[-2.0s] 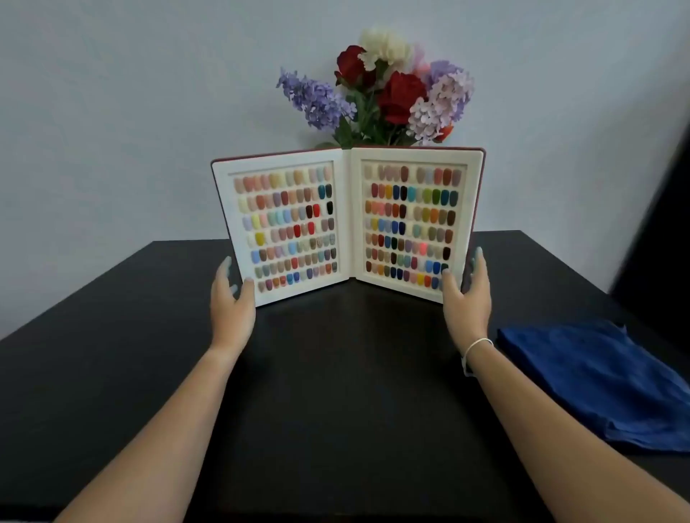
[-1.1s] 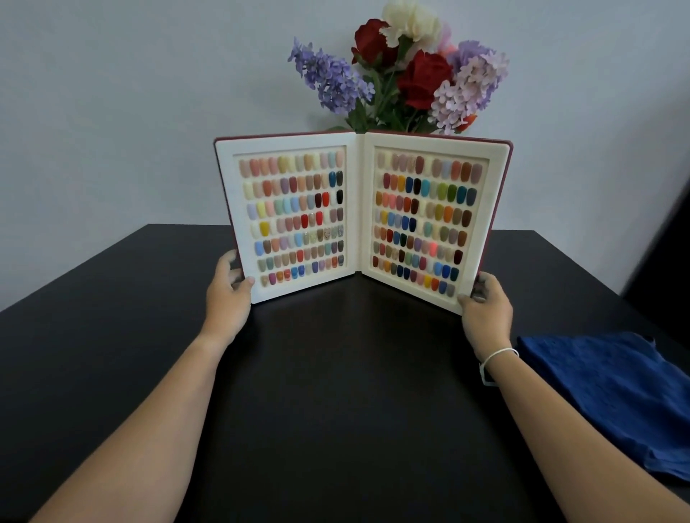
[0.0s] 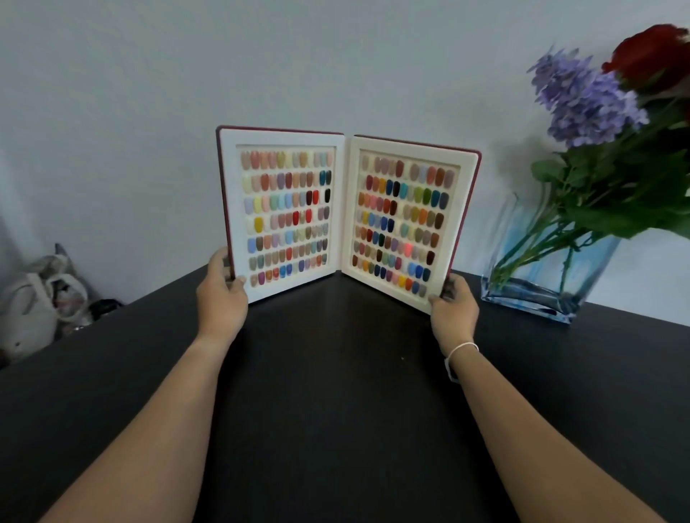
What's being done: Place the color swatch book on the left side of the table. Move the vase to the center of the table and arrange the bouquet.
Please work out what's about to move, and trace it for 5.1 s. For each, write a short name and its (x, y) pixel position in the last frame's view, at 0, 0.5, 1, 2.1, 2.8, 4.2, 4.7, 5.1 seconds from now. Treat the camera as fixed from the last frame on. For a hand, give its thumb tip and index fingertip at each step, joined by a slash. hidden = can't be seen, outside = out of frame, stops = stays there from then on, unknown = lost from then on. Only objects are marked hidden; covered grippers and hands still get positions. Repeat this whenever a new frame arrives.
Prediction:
left hand: (241, 276)/(231, 246) (251, 266)/(239, 236) (248, 263)/(235, 234) (248, 263)/(235, 235) (250, 264)/(236, 235) (439, 279)/(435, 239) (610, 245)/(605, 204) (620, 158)/(579, 133)
right hand: (430, 295)/(436, 274) (421, 272)/(427, 254) (432, 269)/(437, 249) (430, 265)/(438, 251) (436, 272)/(449, 247) (649, 344)/(666, 309) outside outside

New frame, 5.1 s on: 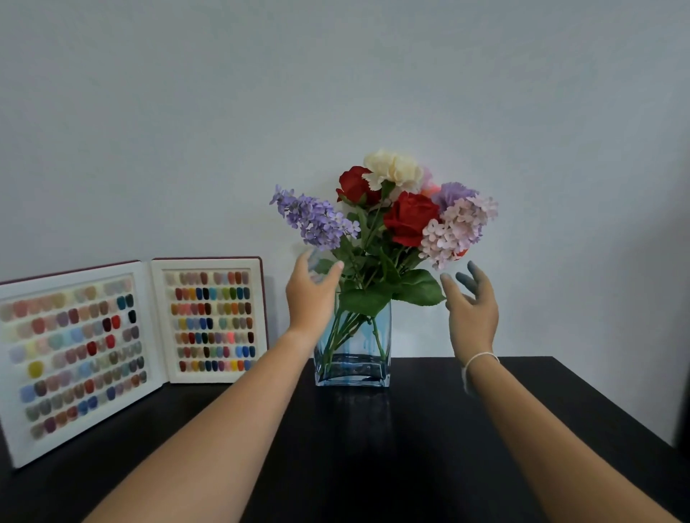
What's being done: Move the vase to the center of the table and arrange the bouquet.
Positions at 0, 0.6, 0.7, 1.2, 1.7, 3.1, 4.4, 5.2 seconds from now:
bouquet of mixed flowers: (385, 226) (385, 224) (386, 225) (365, 223) (358, 222) (358, 220) stops
left hand: (341, 260)/(317, 243) (323, 233)/(320, 229) (321, 233)/(318, 229) (281, 235)/(281, 229) (268, 249)/(268, 246) (301, 296)/(321, 280) (301, 293)/(323, 283) (325, 297)/(328, 260)
right hand: (446, 272)/(466, 259) (441, 240)/(453, 237) (443, 243)/(451, 241) (421, 230)/(424, 230) (443, 243)/(444, 240) (427, 285)/(415, 277) (395, 302)/(377, 288) (394, 304)/(385, 273)

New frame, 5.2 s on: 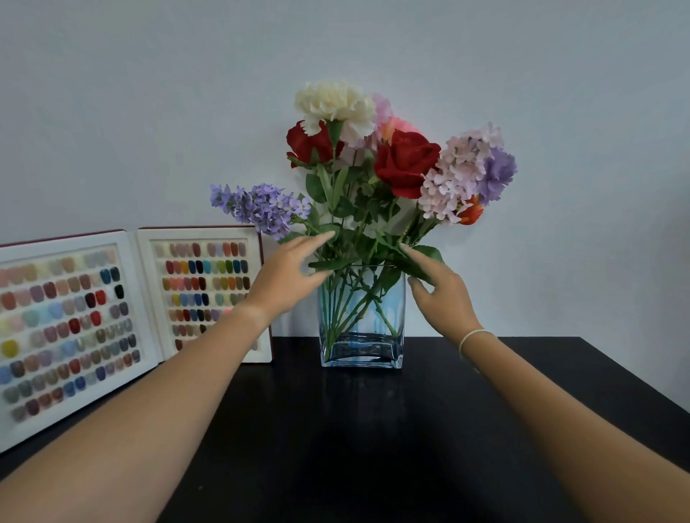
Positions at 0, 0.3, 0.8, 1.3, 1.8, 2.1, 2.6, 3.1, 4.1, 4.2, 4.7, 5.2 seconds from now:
left hand: (331, 269)/(335, 228) (380, 252)/(381, 213) (365, 244)/(367, 236) (383, 246)/(379, 243) (355, 229)/(356, 224) (355, 240)/(357, 233) (349, 233)/(355, 230) (347, 245)/(355, 240) (322, 257)/(336, 241) (310, 261)/(323, 243) (310, 334)/(306, 315) (313, 342)/(320, 327)
right hand: (410, 278)/(401, 243) (421, 281)/(418, 248) (432, 272)/(420, 263) (429, 273)/(419, 264) (431, 252)/(421, 243) (430, 267)/(421, 259) (412, 269)/(406, 249) (423, 276)/(409, 255) (437, 290)/(433, 267) (438, 300)/(434, 275) (396, 340)/(410, 315) (403, 342)/(404, 323)

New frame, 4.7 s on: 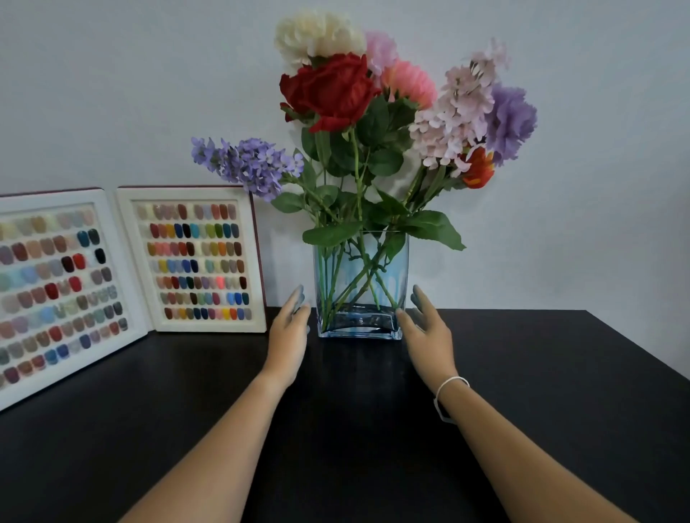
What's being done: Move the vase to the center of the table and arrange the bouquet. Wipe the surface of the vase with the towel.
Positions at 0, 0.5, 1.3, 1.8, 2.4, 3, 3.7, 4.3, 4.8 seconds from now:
rectangular glass vase: (361, 285) (362, 287) (364, 297) stops
bouquet of mixed flowers: (368, 132) (367, 132) (365, 130) (363, 145) stops
dark blue towel: hidden hidden outside outside outside outside (516, 448) (386, 334) (375, 309)
left hand: (307, 303)/(302, 283) (309, 311)/(317, 296) (315, 336)/(321, 316) (327, 395)/(336, 366) outside/(580, 484) outside (455, 412)/(459, 404) (341, 295)/(339, 286) (343, 277)/(332, 258)
right hand: (397, 310)/(413, 284) (404, 312)/(406, 292) (423, 318)/(419, 300) (446, 399)/(437, 362) outside outside (588, 400)/(574, 386) (418, 281)/(420, 279) (405, 266)/(418, 259)

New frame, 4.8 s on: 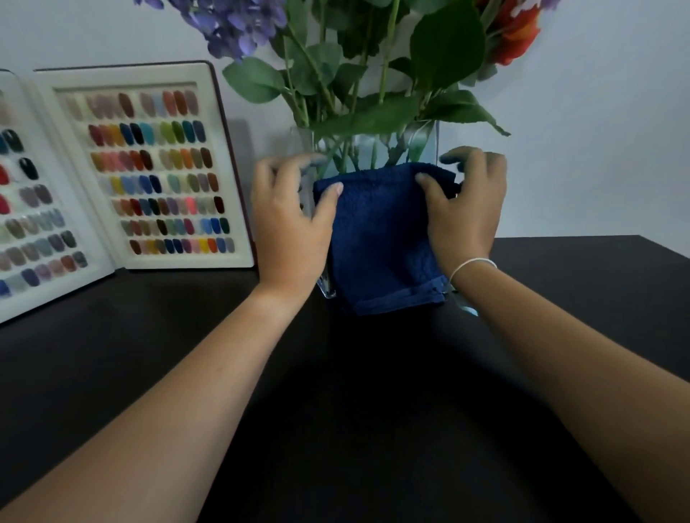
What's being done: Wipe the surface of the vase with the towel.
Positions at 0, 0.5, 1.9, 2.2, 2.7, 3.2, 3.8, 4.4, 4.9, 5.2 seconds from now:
dark blue towel: (383, 237) (380, 241) (395, 223) (369, 209) (403, 222) (370, 221) (383, 221) (381, 222) (369, 217) (366, 218)
left hand: (339, 182)/(323, 157) (338, 195)/(309, 160) (316, 220)/(300, 186) (312, 232)/(299, 185) (316, 222)/(300, 185) (315, 219)/(300, 179) (318, 221)/(301, 182) stops
right hand: (423, 172)/(440, 162) (392, 212)/(421, 177) (398, 209)/(401, 143) (361, 237)/(334, 166) (408, 205)/(400, 147) (347, 164)/(391, 127) (380, 169)/(401, 160) (352, 176)/(385, 148) (350, 157)/(400, 121) (342, 163)/(396, 119)

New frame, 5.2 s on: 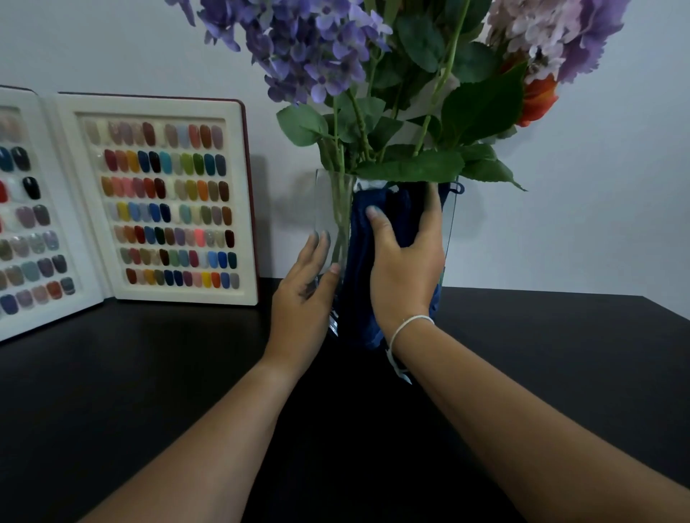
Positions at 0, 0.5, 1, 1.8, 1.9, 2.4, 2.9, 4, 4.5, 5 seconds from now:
dark blue towel: (383, 261) (405, 262) (413, 269) (419, 270) (420, 271) (398, 262) (424, 298) (446, 289) (444, 265) (471, 303)
right hand: (372, 207)/(427, 169) (416, 213)/(446, 181) (424, 227)/(442, 198) (428, 238)/(434, 202) (432, 238)/(439, 206) (392, 249)/(395, 202) (440, 262)/(458, 236) (446, 276)/(433, 242) (450, 219)/(448, 185) (474, 271)/(466, 241)

